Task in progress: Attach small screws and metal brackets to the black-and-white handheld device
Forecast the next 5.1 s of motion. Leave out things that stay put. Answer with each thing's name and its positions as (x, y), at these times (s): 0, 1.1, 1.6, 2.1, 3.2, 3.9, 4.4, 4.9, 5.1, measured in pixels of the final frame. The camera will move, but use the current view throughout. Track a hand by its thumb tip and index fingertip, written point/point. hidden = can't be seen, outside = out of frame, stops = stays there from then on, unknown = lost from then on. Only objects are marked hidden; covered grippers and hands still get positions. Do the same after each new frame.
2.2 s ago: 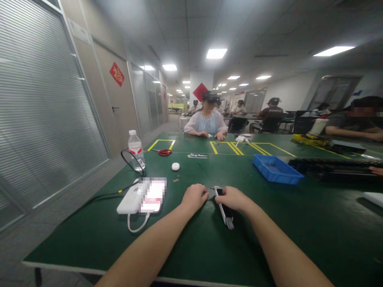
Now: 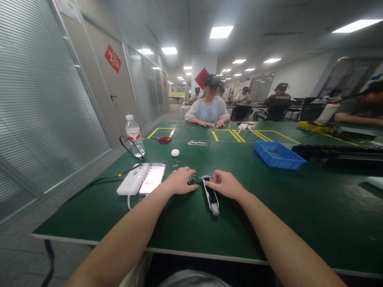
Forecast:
flat metal bracket: hidden (186, 181) (178, 154) (179, 173) stops
left hand: (197, 187)/(197, 173) (185, 178)/(188, 179) (175, 154)/(176, 153) (177, 170)/(182, 169) (176, 172)/(179, 172) (177, 172)/(180, 171) (173, 170)/(177, 169) (178, 172)/(180, 170) (177, 172)/(180, 171)

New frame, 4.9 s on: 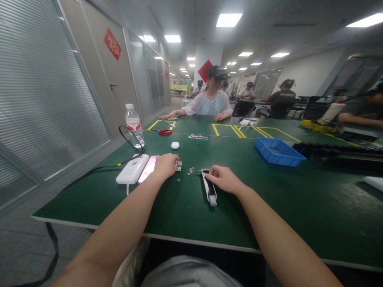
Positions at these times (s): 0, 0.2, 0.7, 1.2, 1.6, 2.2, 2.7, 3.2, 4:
left hand: (177, 163)/(179, 162) (177, 164)/(179, 163) (181, 163)/(179, 165) (182, 164)/(180, 165) (179, 165)/(180, 165) (181, 166)/(180, 157) (180, 165)/(180, 156) (180, 163)/(180, 153) (182, 181)/(186, 179)

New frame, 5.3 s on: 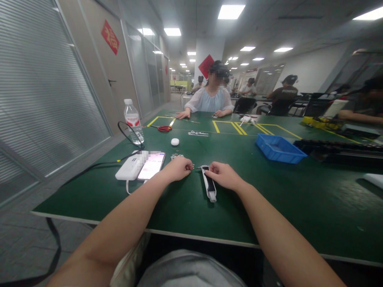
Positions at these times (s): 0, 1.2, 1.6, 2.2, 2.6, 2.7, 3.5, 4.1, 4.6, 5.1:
left hand: (188, 171)/(191, 171) (180, 162)/(183, 161) (179, 162)/(179, 156) (177, 161)/(171, 157) (181, 163)/(177, 158) (181, 162)/(178, 158) (187, 159)/(181, 152) (190, 163)/(183, 156) stops

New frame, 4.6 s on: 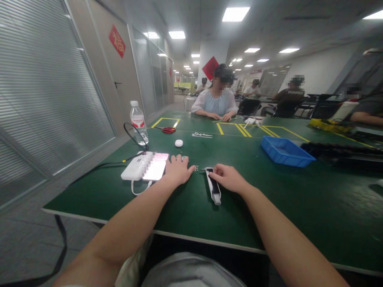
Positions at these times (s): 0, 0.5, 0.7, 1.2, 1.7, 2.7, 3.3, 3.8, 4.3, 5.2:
left hand: (195, 165)/(188, 159) (196, 166)/(189, 160) (196, 166)/(189, 159) (188, 157)/(181, 152) (189, 157)/(183, 150) (191, 158)/(186, 151) (196, 169)/(198, 172) (195, 167)/(196, 170) (200, 168)/(201, 170) (198, 170)/(201, 168)

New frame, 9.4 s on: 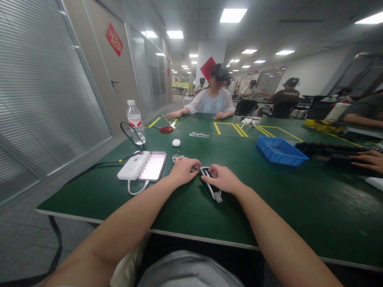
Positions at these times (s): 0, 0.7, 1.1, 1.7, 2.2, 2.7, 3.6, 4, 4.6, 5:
long metal screw: hidden hidden hidden hidden (198, 171) (198, 171) hidden hidden (208, 170) (208, 170)
left hand: (198, 171)/(201, 166) (199, 172)/(199, 165) (199, 171)/(200, 166) (200, 173)/(202, 168) (194, 172)/(199, 161) (190, 169)/(195, 162) (201, 168)/(202, 162) (204, 168)/(204, 162) (199, 171)/(200, 168) (198, 171)/(200, 169)
right hand: (203, 178)/(210, 176) (203, 177)/(210, 176) (203, 177)/(210, 176) (202, 177)/(211, 179) (203, 176)/(211, 179) (202, 176)/(212, 182) (208, 166)/(207, 167) (205, 170)/(206, 172) (216, 169)/(216, 171) (215, 170)/(215, 172)

